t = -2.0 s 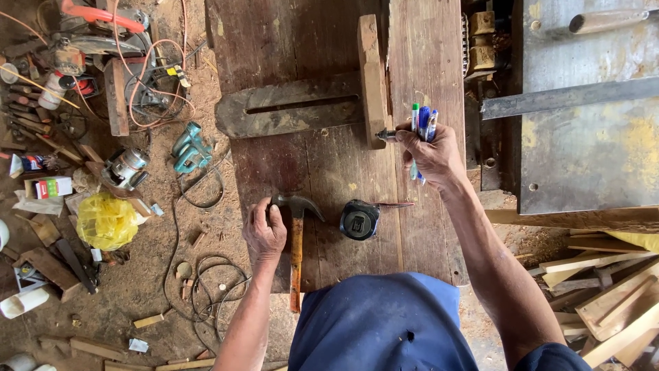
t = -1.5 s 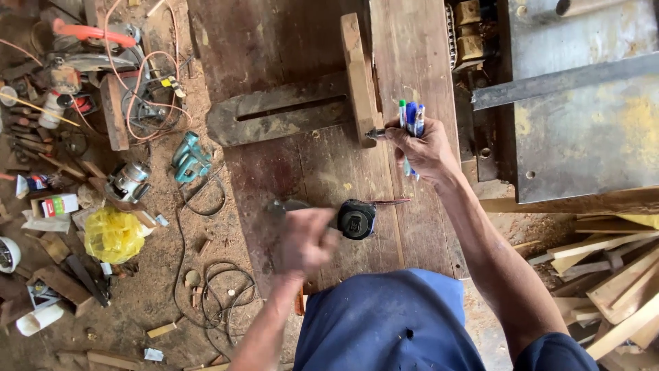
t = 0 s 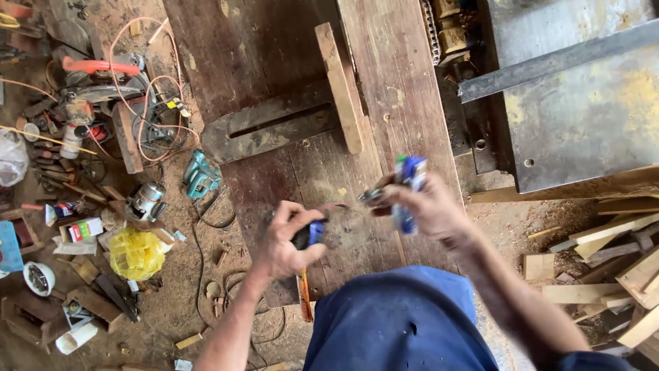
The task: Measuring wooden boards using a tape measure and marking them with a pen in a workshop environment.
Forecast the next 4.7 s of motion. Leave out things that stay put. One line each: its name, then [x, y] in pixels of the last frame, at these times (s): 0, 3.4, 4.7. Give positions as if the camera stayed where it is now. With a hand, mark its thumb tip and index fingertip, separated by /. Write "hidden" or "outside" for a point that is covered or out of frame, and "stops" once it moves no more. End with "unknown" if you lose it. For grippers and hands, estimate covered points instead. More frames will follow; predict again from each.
blue and black tape measure: [307, 234] [291, 324] [287, 340]
bunch of pens and markers: [408, 191] [236, 312] [232, 351]
small metal router bit: [371, 196] [196, 281] [191, 326]
left hand: [320, 249]/[320, 220] [288, 311]/[297, 312] [283, 323]/[293, 325]
right hand: [384, 190]/[381, 184] [215, 295]/[203, 286] [201, 350]/[192, 312]

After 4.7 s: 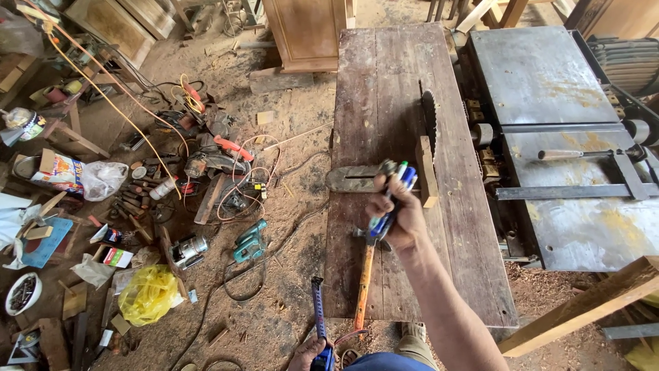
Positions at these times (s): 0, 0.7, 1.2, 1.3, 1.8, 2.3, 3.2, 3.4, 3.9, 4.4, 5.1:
blue and black tape measure: [322, 359] [322, 358] [326, 359] [327, 360] [336, 362] [378, 337] [408, 310] [408, 310] [401, 310] stops
bunch of pens and markers: [392, 199] [360, 193] [436, 155] [450, 153] [482, 181] [464, 202] [473, 202] [471, 201] stops
small metal router bit: [388, 169] [341, 198] [383, 155] [393, 153] [455, 169] [452, 185] [462, 188] [460, 186] stops
left hand: [324, 339]/[331, 346] [325, 340]/[333, 347] [328, 340]/[338, 346] [327, 340]/[338, 347] [340, 336]/[345, 339] [372, 311]/[381, 315] [417, 291]/[413, 304] [417, 290]/[415, 303] stops
right hand: [391, 178]/[384, 170] [352, 201]/[346, 188] [401, 157]/[397, 153] [414, 150]/[410, 148] [464, 172]/[462, 170] [457, 189]/[452, 189] [469, 193]/[458, 195] stops

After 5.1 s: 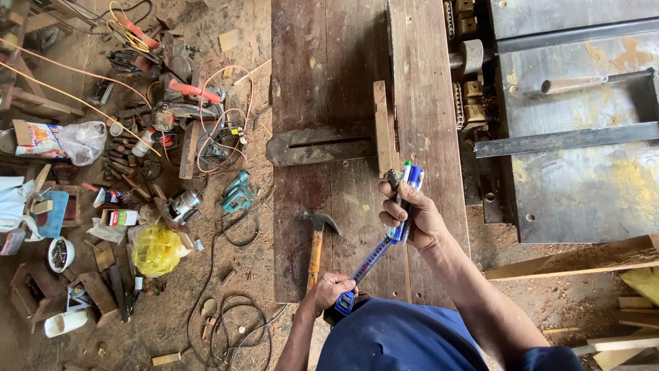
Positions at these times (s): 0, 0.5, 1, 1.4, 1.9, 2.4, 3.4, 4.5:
blue and black tape measure: [342, 304] [342, 304] [340, 303] [331, 286] [309, 203] [309, 189] [307, 193] [308, 195]
bunch of pens and markers: [405, 199] [428, 148] [413, 143] stops
small metal router bit: [392, 177] [400, 153] [390, 153] stops
left hand: [355, 283]/[356, 295] [356, 282]/[356, 294] [358, 285]/[350, 294] [347, 264]/[345, 276] [333, 180]/[323, 196] [331, 167]/[320, 182] stops
right hand: [401, 187]/[389, 188] [408, 150]/[405, 150] [399, 146]/[398, 150] [400, 148]/[399, 152] [396, 146]/[397, 149] [394, 144]/[396, 144] [393, 142]/[397, 153] [394, 142]/[397, 152]

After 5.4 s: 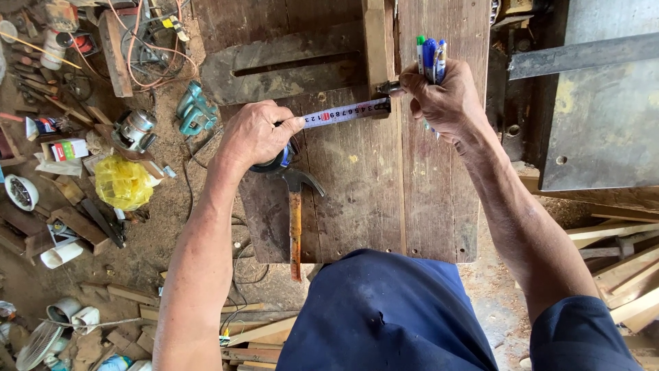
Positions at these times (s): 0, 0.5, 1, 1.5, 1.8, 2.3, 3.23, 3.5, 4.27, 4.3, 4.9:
left hand: [301, 119]/[293, 133] [301, 121]/[293, 133] [301, 121]/[293, 133] [301, 121]/[294, 132] [302, 120]/[294, 131] [301, 116]/[291, 128] [302, 114]/[288, 127] [301, 113]/[292, 124] [299, 112]/[292, 118] stops

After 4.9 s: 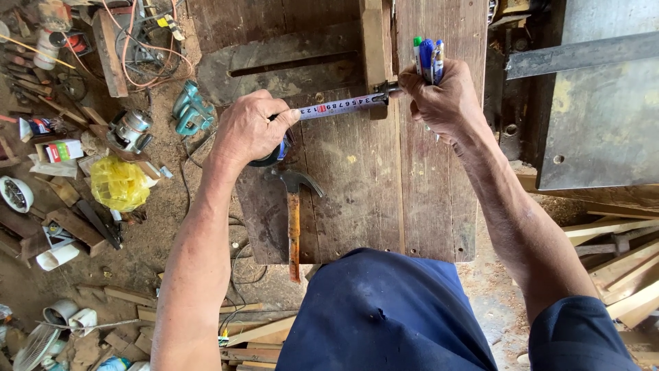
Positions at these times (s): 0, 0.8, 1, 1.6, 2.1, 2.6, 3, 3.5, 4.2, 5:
blue and black tape measure: [270, 151] [270, 151] [270, 152] [271, 152] [271, 152] [271, 151] [271, 152] [271, 152] [325, 261] [358, 244]
bunch of pens and markers: [428, 67] [429, 67] [428, 67] [429, 67] [429, 67] [429, 67] [428, 68] [429, 68] [487, 179] outside
small metal router bit: [387, 88] [388, 88] [388, 88] [387, 87] [388, 87] [387, 87] [387, 88] [387, 88] [445, 172] outside
left hand: [297, 112]/[290, 119] [297, 111]/[288, 120] [297, 111]/[288, 120] [297, 112]/[289, 119] [298, 111]/[289, 120] [298, 111]/[290, 119] [298, 111]/[289, 120] [298, 112]/[289, 120] [346, 233]/[340, 243] [368, 217]/[365, 223]
right hand: [401, 72]/[403, 87] [399, 72]/[403, 87] [399, 71]/[404, 88] [401, 73]/[405, 88] [400, 71]/[404, 89] [400, 72]/[403, 88] [399, 72]/[404, 90] [399, 72]/[405, 89] [461, 166]/[463, 177] outside

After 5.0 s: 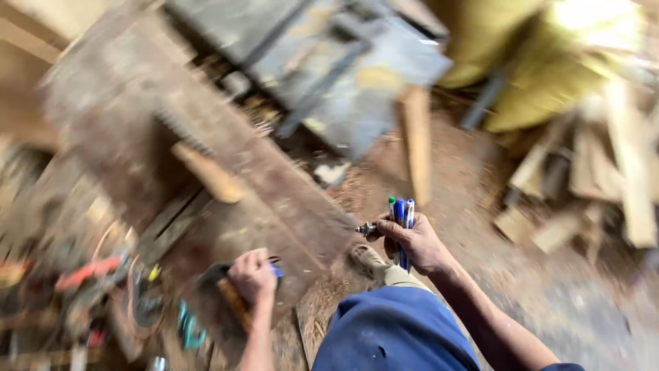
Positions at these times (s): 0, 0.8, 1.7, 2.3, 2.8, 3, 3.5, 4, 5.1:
bunch of pens and markers: [402, 227] outside outside outside outside outside outside outside outside
small metal router bit: [367, 229] outside outside outside outside outside outside outside hidden
left hand: [260, 250]/[261, 255] outside outside outside outside outside outside outside outside
right hand: [377, 221]/[376, 227] outside outside outside outside outside outside outside outside

